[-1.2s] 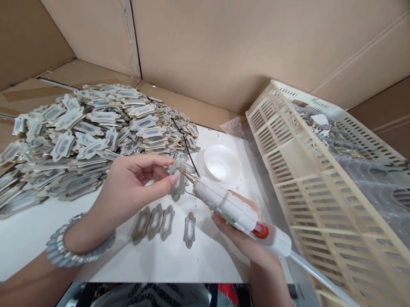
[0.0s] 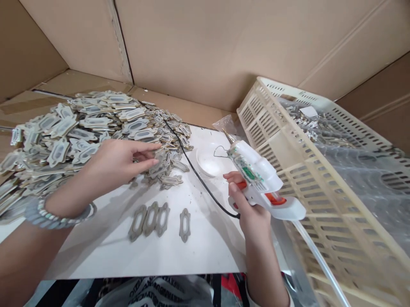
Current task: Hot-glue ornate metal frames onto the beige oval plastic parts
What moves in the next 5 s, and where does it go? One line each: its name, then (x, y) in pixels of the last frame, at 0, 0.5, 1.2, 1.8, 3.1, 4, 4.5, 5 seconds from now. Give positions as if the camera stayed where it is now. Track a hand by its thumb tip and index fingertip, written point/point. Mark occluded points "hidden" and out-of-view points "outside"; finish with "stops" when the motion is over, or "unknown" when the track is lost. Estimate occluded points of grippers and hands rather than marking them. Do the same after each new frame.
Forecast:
white hot glue gun: (258, 175) (253, 174) (247, 175) (234, 175) (207, 203) (212, 200) stops
beige oval part with metal frame: (159, 163) (179, 169) hidden hidden hidden hidden hidden hidden
beige oval part with metal frame: (162, 218) (162, 218) (163, 220) (199, 195) (158, 158) (156, 158) (166, 170) (166, 172)
left hand: (154, 158)/(160, 150) (174, 170)/(179, 170) (155, 229)/(169, 204) (195, 208)/(206, 178) (160, 160)/(155, 147) (158, 160)/(154, 147) (168, 169)/(166, 158) (168, 171)/(167, 160)
right hand: (226, 181)/(225, 182) (225, 183)/(226, 182) (221, 184)/(222, 181) (204, 191)/(211, 190) (192, 209)/(200, 215) (197, 203)/(206, 210) stops

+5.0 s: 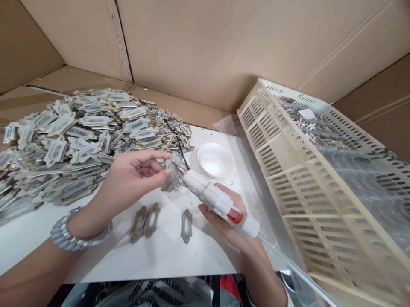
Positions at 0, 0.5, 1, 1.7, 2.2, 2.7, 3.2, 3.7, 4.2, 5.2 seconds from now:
white hot glue gun: (216, 200) (217, 199) (218, 199) (235, 192) (246, 179) (250, 178) (251, 179) (216, 202) (213, 198) (225, 189)
beige oval part with metal frame: (186, 226) (186, 226) (186, 226) (186, 226) (186, 226) (186, 226) (189, 196) (167, 164) (167, 164) (177, 173)
left hand: (172, 171)/(170, 160) (171, 171)/(171, 160) (172, 171)/(171, 159) (173, 171)/(174, 160) (175, 169)/(177, 170) (175, 203)/(200, 208) (186, 197)/(195, 195) (166, 169)/(169, 171) (169, 169)/(169, 169) (174, 179)/(177, 177)
right hand: (201, 204)/(211, 213) (201, 202)/(212, 212) (200, 203)/(214, 214) (210, 194)/(222, 205) (220, 186)/(223, 198) (224, 184)/(224, 194) (223, 185)/(224, 193) (206, 202)/(212, 214) (204, 202)/(213, 214) (207, 194)/(214, 202)

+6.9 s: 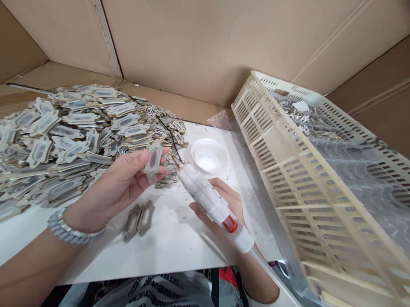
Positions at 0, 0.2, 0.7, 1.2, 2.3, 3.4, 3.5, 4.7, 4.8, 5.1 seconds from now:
white hot glue gun: (211, 203) (205, 203) (204, 202) (205, 203) (209, 203) (233, 184) (233, 184) (230, 183) (230, 183) (223, 190)
beige oval part with metal frame: (154, 159) (156, 163) (158, 169) (157, 169) (157, 169) (81, 132) hidden hidden hidden hidden
beige oval part with metal frame: (132, 223) (132, 223) (132, 223) (132, 223) (132, 223) (132, 223) (132, 223) (141, 224) (141, 224) (140, 189)
beige oval part with metal frame: (145, 218) (145, 218) (145, 218) (145, 218) (145, 218) (145, 218) (145, 218) (154, 214) (158, 211) (156, 209)
left hand: (152, 152)/(164, 152) (159, 155)/(170, 158) (162, 159)/(172, 163) (159, 160)/(170, 164) (159, 161)/(169, 165) (96, 136)/(68, 113) (96, 141)/(77, 115) (135, 230)/(150, 211) (137, 229)/(150, 211) (138, 194)/(141, 182)
right hand: (194, 202)/(195, 206) (195, 203)/(192, 208) (195, 203)/(193, 210) (196, 203)/(198, 211) (197, 203)/(200, 211) (211, 183)/(220, 199) (210, 183)/(220, 199) (207, 185)/(212, 201) (207, 185)/(212, 201) (204, 190)/(209, 201)

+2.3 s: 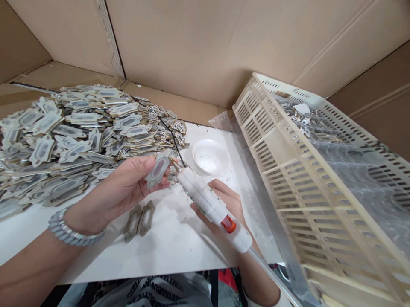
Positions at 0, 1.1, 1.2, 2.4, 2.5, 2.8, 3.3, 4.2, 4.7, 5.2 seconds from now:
white hot glue gun: (210, 204) (235, 186) (235, 185) (231, 184) (231, 184) (224, 192) (203, 203) (202, 201) (221, 190) (225, 192)
beige oval part with metal frame: (159, 170) (84, 132) hidden hidden hidden hidden hidden hidden hidden hidden
beige oval part with metal frame: (133, 223) (133, 223) (133, 223) (142, 224) (142, 224) (142, 189) (149, 164) (146, 164) (176, 195) (184, 202)
beige oval part with metal frame: (146, 218) (146, 218) (146, 218) (155, 214) (159, 211) stops
left hand: (161, 161)/(171, 166) (98, 136)/(71, 112) (98, 140)/(80, 115) (136, 230)/(151, 211) (137, 229)/(151, 211) (139, 194)/(142, 182) (154, 166)/(153, 166) (147, 169)/(151, 168) (173, 199)/(173, 184) (181, 198)/(175, 180)
right hand: (198, 204)/(201, 211) (212, 184)/(222, 200) (212, 184)/(221, 200) (209, 186)/(213, 202) (209, 186)/(213, 202) (205, 191)/(210, 202) (199, 204)/(200, 216) (199, 203)/(198, 212) (190, 200)/(205, 204) (188, 206)/(193, 195)

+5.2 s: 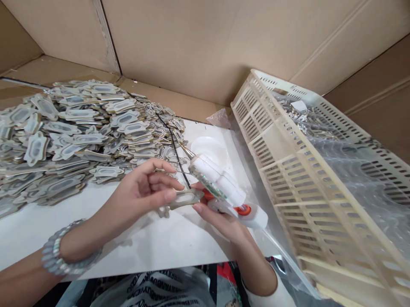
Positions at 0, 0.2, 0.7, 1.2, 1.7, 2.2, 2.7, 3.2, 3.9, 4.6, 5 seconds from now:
white hot glue gun: (223, 188) (222, 189) (219, 194) (235, 190) (224, 198) (205, 209) (203, 208) (204, 207) (214, 191) (215, 191) (219, 189)
beige oval part with metal frame: (183, 198) (182, 199) (180, 203) (162, 179) (131, 155) (127, 163) (120, 167) (118, 165) (116, 169) (127, 169) (129, 164)
left hand: (179, 194)/(173, 177) (181, 184)/(186, 196) (180, 193)/(186, 199) (162, 180)/(171, 168) (145, 165)/(142, 138) (144, 174)/(139, 152) (143, 177)/(138, 158) (141, 174)/(136, 154) (137, 173)/(117, 168) (142, 170)/(142, 174) (141, 166)/(140, 155)
right hand: (187, 203)/(191, 192) (186, 204)/(200, 204) (184, 206)/(193, 207) (198, 198)/(205, 200) (192, 204)/(204, 212) (183, 216)/(195, 224) (184, 212)/(200, 221) (184, 212)/(198, 222) (190, 198)/(206, 206) (192, 198)/(209, 205) (195, 195)/(212, 206)

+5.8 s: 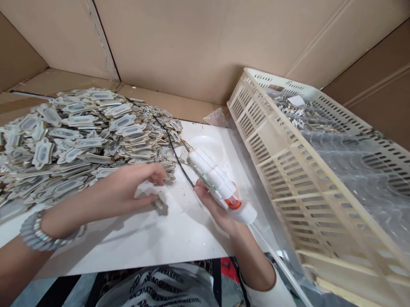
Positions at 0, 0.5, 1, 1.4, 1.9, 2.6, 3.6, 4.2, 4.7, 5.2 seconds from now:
white hot glue gun: (218, 182) (214, 183) (190, 202) (190, 202) (188, 201) (208, 183) (212, 186) (216, 183) (212, 188) (202, 197)
beige oval part with metal frame: (160, 205) (150, 190) (130, 170) (131, 171) (132, 171) (155, 185) (175, 204) (173, 209) (131, 160) (134, 165)
left hand: (156, 191)/(163, 181) (154, 189)/(159, 184) (139, 170)/(130, 163) (139, 172)/(133, 167) (140, 174)/(131, 169) (158, 192)/(142, 177) (176, 188)/(186, 198) (172, 197)/(185, 194) (146, 168)/(133, 147) (148, 171)/(133, 156)
right hand: (193, 186)/(210, 198) (191, 188)/(207, 201) (182, 203)/(196, 214) (183, 203)/(193, 214) (186, 206)/(191, 214) (182, 197)/(184, 194) (172, 212)/(176, 204) (185, 204)/(184, 200) (182, 204)/(186, 202) (175, 210)/(188, 214)

